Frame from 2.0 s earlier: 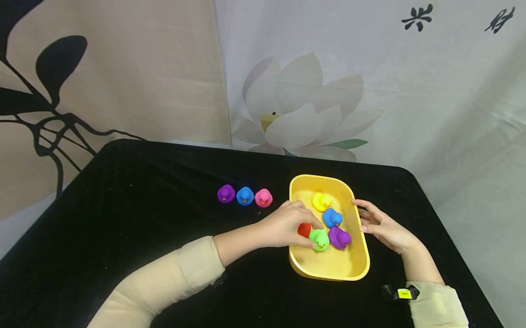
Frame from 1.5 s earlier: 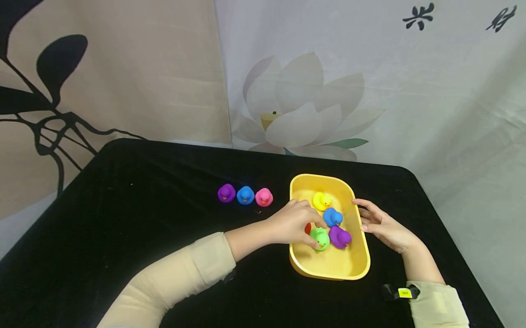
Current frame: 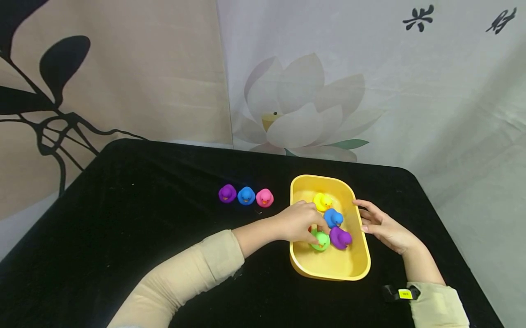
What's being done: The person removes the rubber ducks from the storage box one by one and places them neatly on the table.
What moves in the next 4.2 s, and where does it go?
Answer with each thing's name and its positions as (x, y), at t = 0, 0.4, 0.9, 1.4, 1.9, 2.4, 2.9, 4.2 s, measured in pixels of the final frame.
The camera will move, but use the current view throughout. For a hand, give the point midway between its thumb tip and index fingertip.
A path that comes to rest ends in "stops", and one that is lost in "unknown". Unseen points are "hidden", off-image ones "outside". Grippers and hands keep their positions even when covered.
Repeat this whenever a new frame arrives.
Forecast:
green rubber duck: (321, 241) (321, 240) (321, 237) (317, 227) (306, 219) (289, 210) (263, 199) (218, 187)
left hand: (319, 239) (320, 239) (320, 236) (314, 226) (302, 217) (285, 210) (258, 200) (212, 185)

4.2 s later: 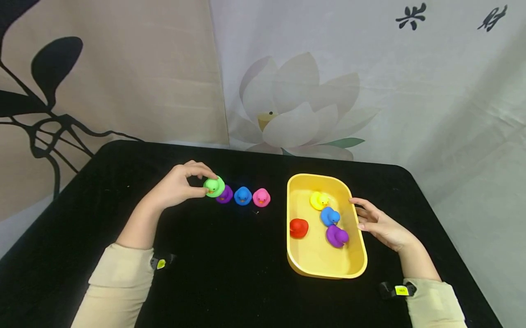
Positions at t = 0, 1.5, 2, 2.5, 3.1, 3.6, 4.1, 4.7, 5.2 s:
left hand: (208, 185) (199, 187) (199, 187) (200, 187) (210, 180) (229, 184) (251, 194) (274, 209) (290, 217)

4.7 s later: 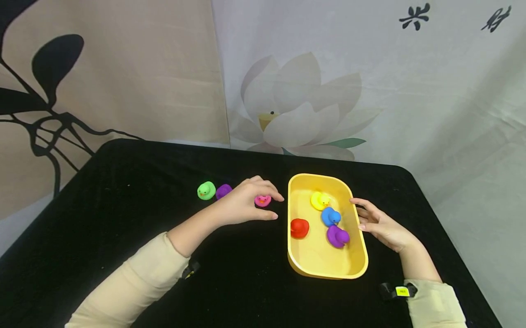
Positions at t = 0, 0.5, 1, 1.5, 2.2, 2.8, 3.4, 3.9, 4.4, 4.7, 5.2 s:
red rubber duck: (299, 228) (299, 228) (299, 228) (299, 228) (300, 228) (301, 228) (303, 224) (305, 220) (305, 217) (302, 215) (295, 206)
left hand: (275, 209) (291, 217) (297, 222) (299, 222) (299, 226) (299, 228) (299, 223) (301, 219) (301, 216) (298, 215) (289, 205)

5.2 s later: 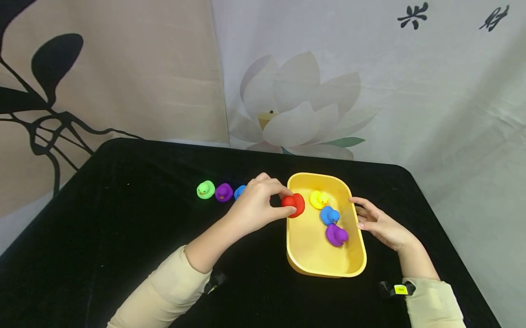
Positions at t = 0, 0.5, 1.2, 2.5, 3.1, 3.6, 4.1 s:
red rubber duck: (293, 205) (274, 196) (237, 183) (202, 176) (192, 175) (188, 180) (187, 183)
left hand: (288, 204) (270, 193) (234, 181) (199, 175) (188, 174) (184, 178) (184, 181)

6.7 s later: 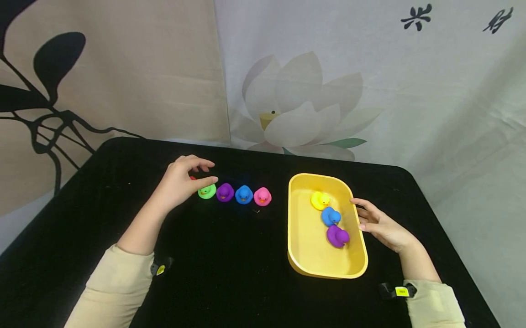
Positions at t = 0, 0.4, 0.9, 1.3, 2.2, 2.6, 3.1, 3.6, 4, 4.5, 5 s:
left hand: (211, 172) (236, 180) (272, 195) (303, 211) (335, 228) (340, 232) (343, 235) (341, 237) (341, 238) (341, 236) (341, 230)

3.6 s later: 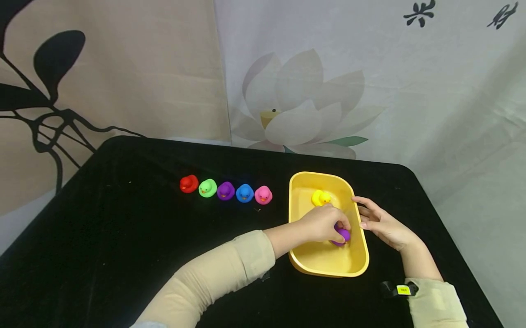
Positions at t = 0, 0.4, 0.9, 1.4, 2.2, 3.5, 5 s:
purple rubber duck: (340, 235) (340, 236) (340, 233) (339, 228) (324, 215) (262, 194) (200, 169)
left hand: (342, 236) (342, 236) (342, 235) (342, 229) (325, 216) (260, 194) (193, 166)

